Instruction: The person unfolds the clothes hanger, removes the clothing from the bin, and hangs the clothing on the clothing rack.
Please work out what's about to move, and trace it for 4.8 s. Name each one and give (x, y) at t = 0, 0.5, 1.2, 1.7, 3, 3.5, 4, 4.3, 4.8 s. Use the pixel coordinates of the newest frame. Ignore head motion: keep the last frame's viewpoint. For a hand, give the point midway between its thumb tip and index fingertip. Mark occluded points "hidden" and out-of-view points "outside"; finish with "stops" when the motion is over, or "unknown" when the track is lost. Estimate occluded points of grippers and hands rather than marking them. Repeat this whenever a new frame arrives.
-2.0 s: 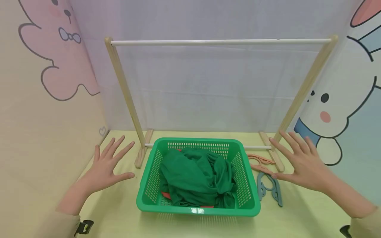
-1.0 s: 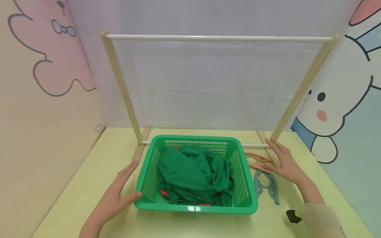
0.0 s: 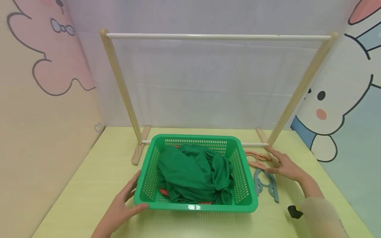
orange folding hanger: (257, 159) (257, 159) (258, 158) (258, 159) (261, 159) (262, 157) (259, 149) (257, 144) (247, 150)
right hand: (264, 158) (264, 164) (264, 162) (264, 164) (270, 159) (270, 156) (269, 148) (271, 141) (265, 143)

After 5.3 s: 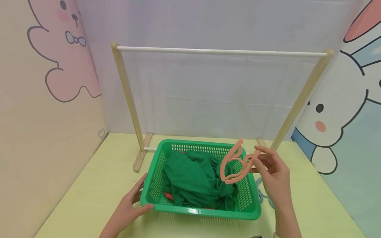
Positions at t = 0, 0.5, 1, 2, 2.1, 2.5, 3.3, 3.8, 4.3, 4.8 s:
orange folding hanger: (237, 164) (228, 170) (226, 176) (214, 178) (213, 178) (210, 177) (209, 181) (205, 177) (203, 172) (205, 165)
left hand: (149, 189) (149, 188) (150, 188) (197, 160) (202, 159) (202, 160) (185, 153) (177, 150) (171, 149) (168, 150)
right hand: (253, 154) (242, 154) (236, 156) (223, 157) (222, 157) (220, 161) (234, 159) (233, 162) (234, 168) (236, 168)

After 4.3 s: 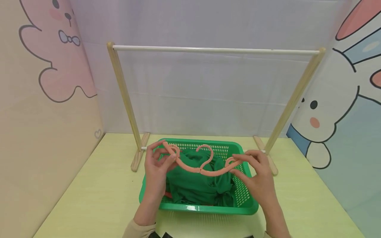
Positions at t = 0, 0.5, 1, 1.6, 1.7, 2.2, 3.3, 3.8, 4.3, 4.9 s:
orange folding hanger: (201, 169) (203, 162) (207, 156) (206, 149) (204, 150) (198, 154) (200, 159) (200, 159) (198, 157) (199, 161)
left hand: (169, 147) (166, 149) (176, 156) (179, 162) (179, 164) (183, 165) (184, 170) (184, 169) (182, 167) (182, 171)
right hand: (232, 165) (234, 165) (237, 164) (234, 163) (232, 164) (226, 168) (223, 173) (225, 171) (238, 159) (233, 161)

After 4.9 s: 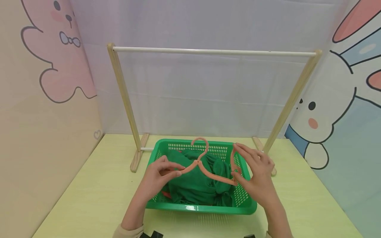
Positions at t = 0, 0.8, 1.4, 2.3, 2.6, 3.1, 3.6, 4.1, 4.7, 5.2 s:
orange folding hanger: (198, 161) (188, 150) (188, 150) (197, 154) (198, 156) (203, 154) (201, 157) (200, 157) (202, 154) (204, 153)
left hand: (181, 171) (174, 162) (173, 162) (181, 167) (178, 170) (166, 155) (165, 154) (160, 152) (151, 154) (154, 163)
right hand: (232, 161) (250, 161) (240, 170) (231, 170) (232, 171) (237, 171) (236, 173) (237, 173) (238, 170) (241, 170)

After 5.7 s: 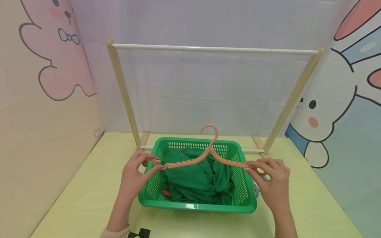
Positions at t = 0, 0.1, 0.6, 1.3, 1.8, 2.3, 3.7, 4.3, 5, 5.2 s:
orange folding hanger: (210, 149) (210, 149) (209, 144) (217, 151) (218, 151) (236, 144) (252, 139) stops
green shirt: (196, 177) (196, 177) (196, 177) (196, 177) (196, 177) (196, 177) (201, 173) (195, 159) (197, 161) (197, 162)
left hand: (159, 164) (160, 164) (157, 158) (162, 160) (163, 160) (169, 159) (188, 166) (165, 127) (149, 151) (149, 156)
right hand: (245, 167) (246, 167) (241, 166) (227, 164) (229, 163) (246, 159) (258, 154) stops

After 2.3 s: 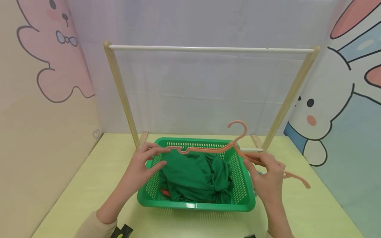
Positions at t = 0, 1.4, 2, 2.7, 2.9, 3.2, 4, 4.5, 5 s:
orange folding hanger: (234, 143) (250, 138) (252, 137) (252, 138) (251, 138) (252, 138) (263, 135) stops
green shirt: (195, 176) (199, 173) (193, 159) (195, 161) (195, 162) (195, 161) (186, 142) (192, 148) (202, 173)
red-orange garment: (166, 193) (166, 193) (166, 193) (166, 193) (166, 193) (166, 193) (179, 177) (173, 175) (161, 181)
left hand: (167, 159) (187, 165) (163, 127) (147, 151) (148, 156) (148, 149) (156, 87) (172, 90) (197, 146)
right hand: (243, 157) (256, 153) (258, 152) (258, 153) (258, 153) (259, 153) (268, 150) (271, 151) (271, 152)

